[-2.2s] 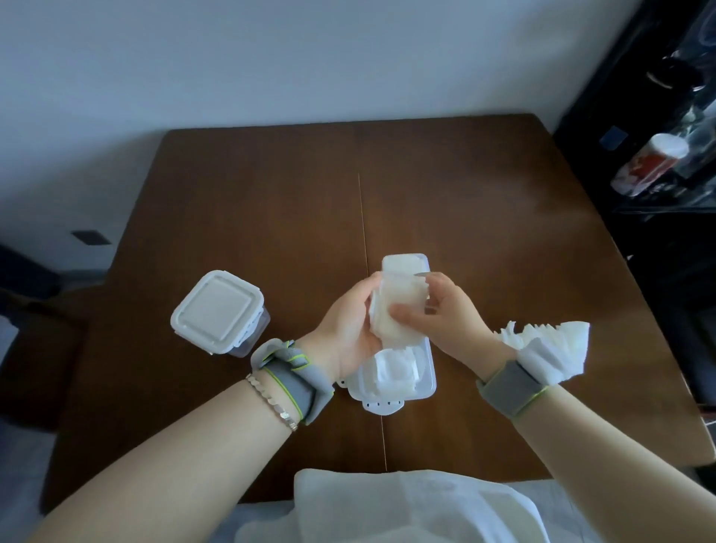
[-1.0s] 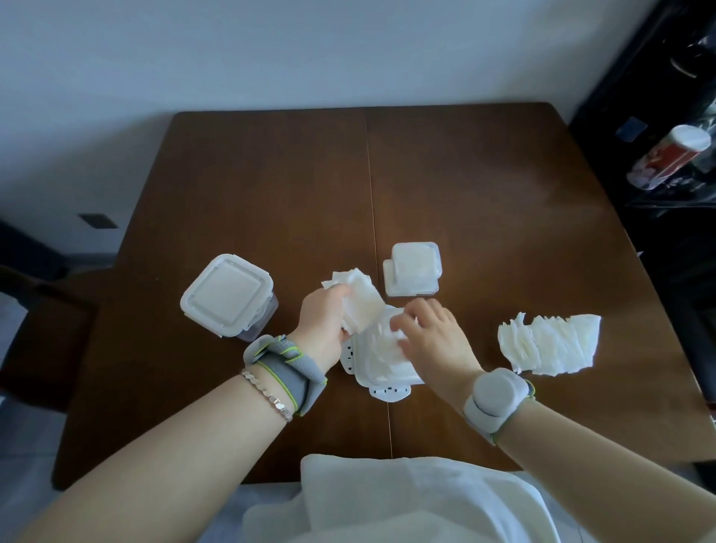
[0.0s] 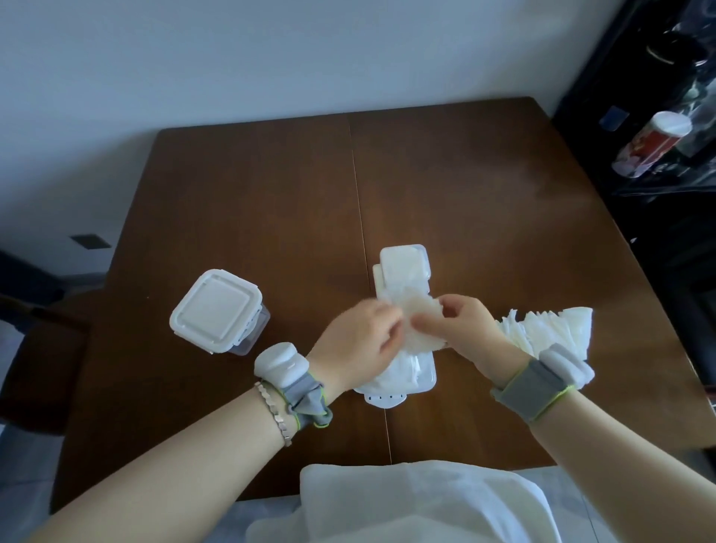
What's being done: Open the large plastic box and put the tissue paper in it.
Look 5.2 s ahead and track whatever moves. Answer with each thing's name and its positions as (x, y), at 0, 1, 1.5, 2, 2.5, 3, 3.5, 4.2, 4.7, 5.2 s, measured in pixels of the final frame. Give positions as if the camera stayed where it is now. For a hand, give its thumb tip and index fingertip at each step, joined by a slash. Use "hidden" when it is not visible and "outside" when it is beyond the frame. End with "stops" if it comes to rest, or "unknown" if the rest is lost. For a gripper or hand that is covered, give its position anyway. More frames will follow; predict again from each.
clear square plastic box: (398, 365) (398, 365) (381, 351) (315, 333) (351, 342) stops
white square clip lid: (386, 375) (386, 375) (386, 375) (380, 319) (351, 287) (355, 318) (358, 330) (364, 335) (362, 335) (355, 335)
small stack of white tissues: (415, 322) (401, 344) (383, 350) (321, 330) (355, 330) hidden hidden hidden hidden hidden
left hand: (403, 321)/(397, 332) (378, 376)/(402, 371) (354, 345)/(345, 351) (293, 332)/(304, 331) (298, 278)/(313, 295) (324, 323)/(326, 317) (328, 330)/(331, 308) (339, 340)/(328, 323) (332, 341)/(334, 326) (336, 336)/(336, 324)
right hand: (409, 315)/(413, 315) (411, 330)/(416, 326) (428, 310)/(429, 303) (393, 289)/(396, 300) (393, 289)/(389, 279) (406, 319)/(390, 289) (396, 308)/(387, 296) (391, 322)/(387, 302) (391, 322)/(391, 335) (357, 382)/(327, 294)

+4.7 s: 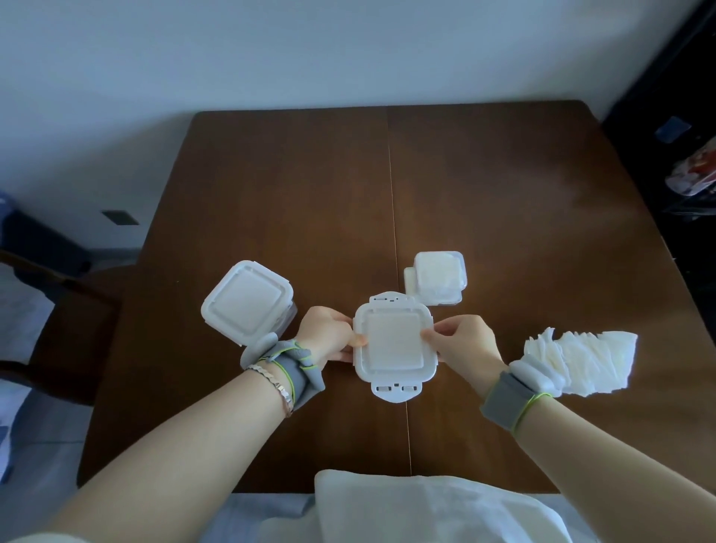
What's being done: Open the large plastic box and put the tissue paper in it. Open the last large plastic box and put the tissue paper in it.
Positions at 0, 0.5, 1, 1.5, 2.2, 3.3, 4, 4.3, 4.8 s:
clear square plastic box: (395, 350) (388, 347) (362, 283) (377, 283) stops
white square clip lid: (395, 341) (387, 341) (362, 274) (377, 274) stops
clear square plastic box: (260, 316) (260, 316) (283, 337) (310, 361) (383, 380) (398, 371) (432, 367) (450, 379) (456, 376)
white square clip lid: (247, 302) (247, 302) (247, 302) (306, 320) (407, 339) (410, 331) (457, 344) (462, 364) (490, 361)
left hand: (363, 344)/(364, 329) (367, 340)/(367, 327) (318, 271)/(284, 228) (320, 339)/(315, 302) (394, 331)/(399, 329) (422, 322)/(413, 352) (410, 318)/(442, 347) (429, 330)/(464, 358) (435, 338)/(459, 349)
right hand: (424, 331)/(423, 344) (384, 388)/(360, 296) (363, 317)/(338, 235) (333, 341)/(317, 278) (417, 297)/(433, 331) (435, 320)/(456, 339) (493, 307)/(440, 327) (489, 343)/(462, 340) (491, 354)/(486, 355)

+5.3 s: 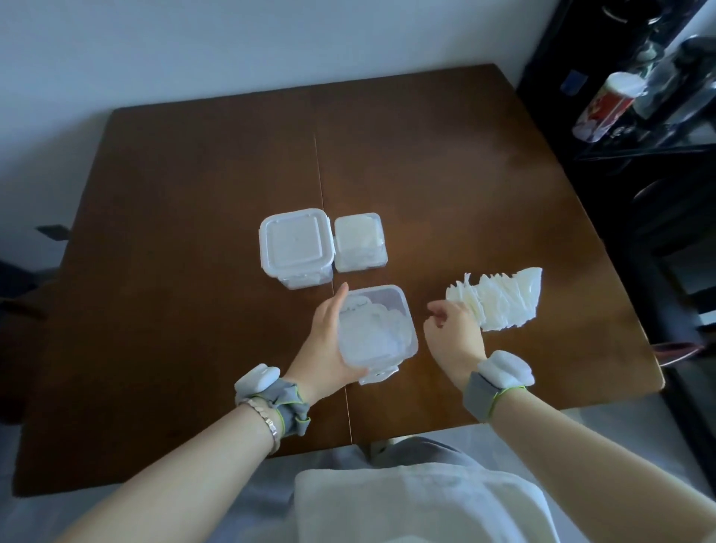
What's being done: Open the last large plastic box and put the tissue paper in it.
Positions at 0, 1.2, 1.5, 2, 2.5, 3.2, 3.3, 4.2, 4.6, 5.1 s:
large stack of white tissues: (492, 300) (393, 240) (381, 248) (372, 296) (355, 319) (361, 325) stops
small stack of white tissues: (528, 290) (528, 290) (528, 290) (528, 290) (528, 290) (528, 290) (528, 290) (364, 270) (360, 278) (340, 275)
left hand: (384, 368)/(349, 281) (361, 232)/(373, 236) (363, 214)/(394, 234) (324, 259)/(321, 254) (337, 308)/(337, 321) (337, 300)/(337, 301) (355, 284)/(355, 265) (347, 235)/(377, 236) (346, 248)/(373, 257) (315, 275)/(329, 268)
right hand: (434, 317)/(431, 301) (398, 234)/(373, 221) (380, 245)/(354, 237) (365, 291)/(364, 286) (353, 322)/(370, 298) (398, 270)/(387, 271) (461, 260)/(471, 239) (361, 275)/(361, 246) (363, 294)/(363, 278) (356, 284)/(359, 268)

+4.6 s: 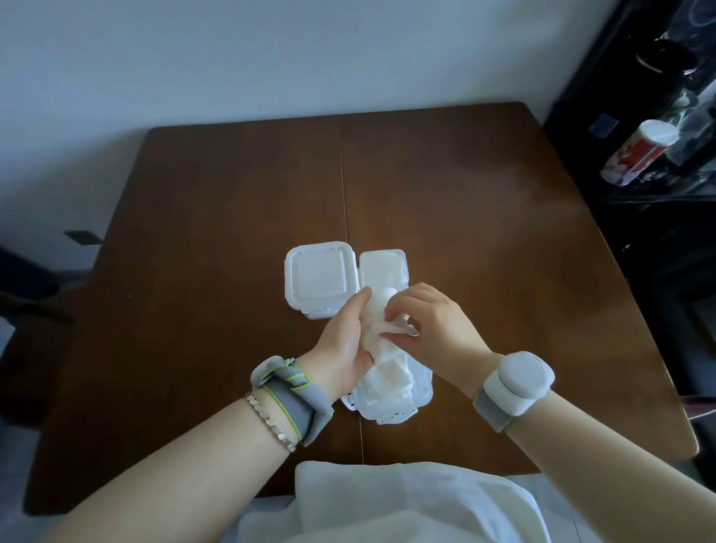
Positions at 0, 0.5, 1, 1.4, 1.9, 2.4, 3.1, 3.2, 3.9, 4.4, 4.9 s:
clear square plastic box: (392, 378) (392, 378) (392, 378) (392, 378) (392, 378) (392, 378) (392, 378) (392, 378) (383, 364) (349, 347) (378, 356)
white square clip lid: (386, 386) (386, 386) (386, 386) (386, 386) (386, 386) (386, 386) (386, 386) (386, 386) (386, 386) (419, 352) (383, 274)
small stack of white tissues: (385, 322) (364, 320) (341, 313) (342, 313) (341, 311) (344, 314) (402, 357) (399, 354) (384, 359) (352, 345) (378, 351)
left hand: (373, 291)/(399, 301) (339, 314)/(354, 309) (333, 313)/(348, 311) (335, 310)/(348, 310) (332, 309)/(345, 309) (334, 314)/(350, 312) (377, 391)/(388, 383) (395, 383)/(409, 366) (358, 346)/(347, 364) (317, 329)/(310, 352) (323, 258)/(347, 278)
right hand: (386, 338)/(388, 323) (382, 330)/(387, 315) (366, 349)/(363, 326) (384, 380)/(375, 359) (376, 384)/(375, 366) (365, 376)/(354, 365) (426, 339)/(427, 343) (424, 342)/(420, 341) (419, 309)/(416, 313) (426, 336)/(435, 323) (411, 280)/(404, 268)

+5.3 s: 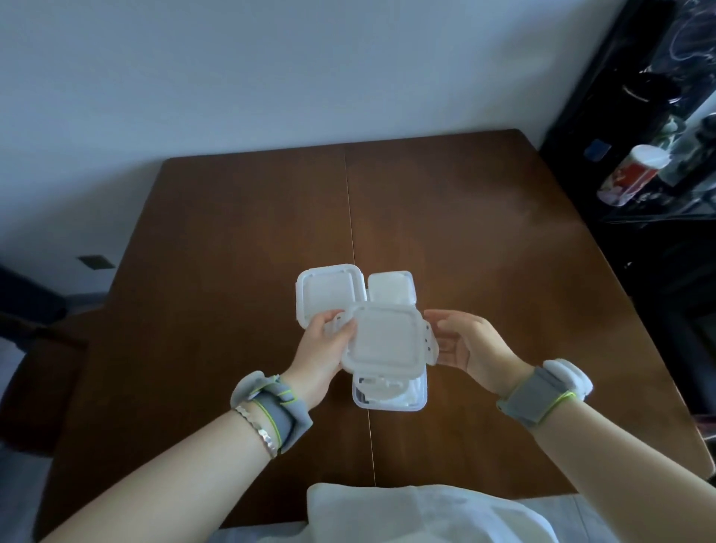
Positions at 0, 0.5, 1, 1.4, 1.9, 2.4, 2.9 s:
clear square plastic box: (389, 384) (389, 384) (395, 367) (391, 370) (392, 371) (329, 276) (331, 289)
white square clip lid: (387, 340) (391, 366) (394, 363) (389, 366) (390, 367) (329, 264) (329, 277)
left hand: (354, 318)/(351, 312) (365, 354)/(355, 338) (366, 353)/(363, 354) (369, 351)/(369, 355) (365, 348)/(364, 360) (292, 303)/(309, 299) (300, 303)/(305, 295)
right hand: (432, 327)/(417, 314) (423, 347)/(416, 340) (424, 339)/(429, 360) (384, 414)/(370, 319) (392, 412)/(365, 322) (324, 306)/(304, 216) (388, 243)/(413, 250)

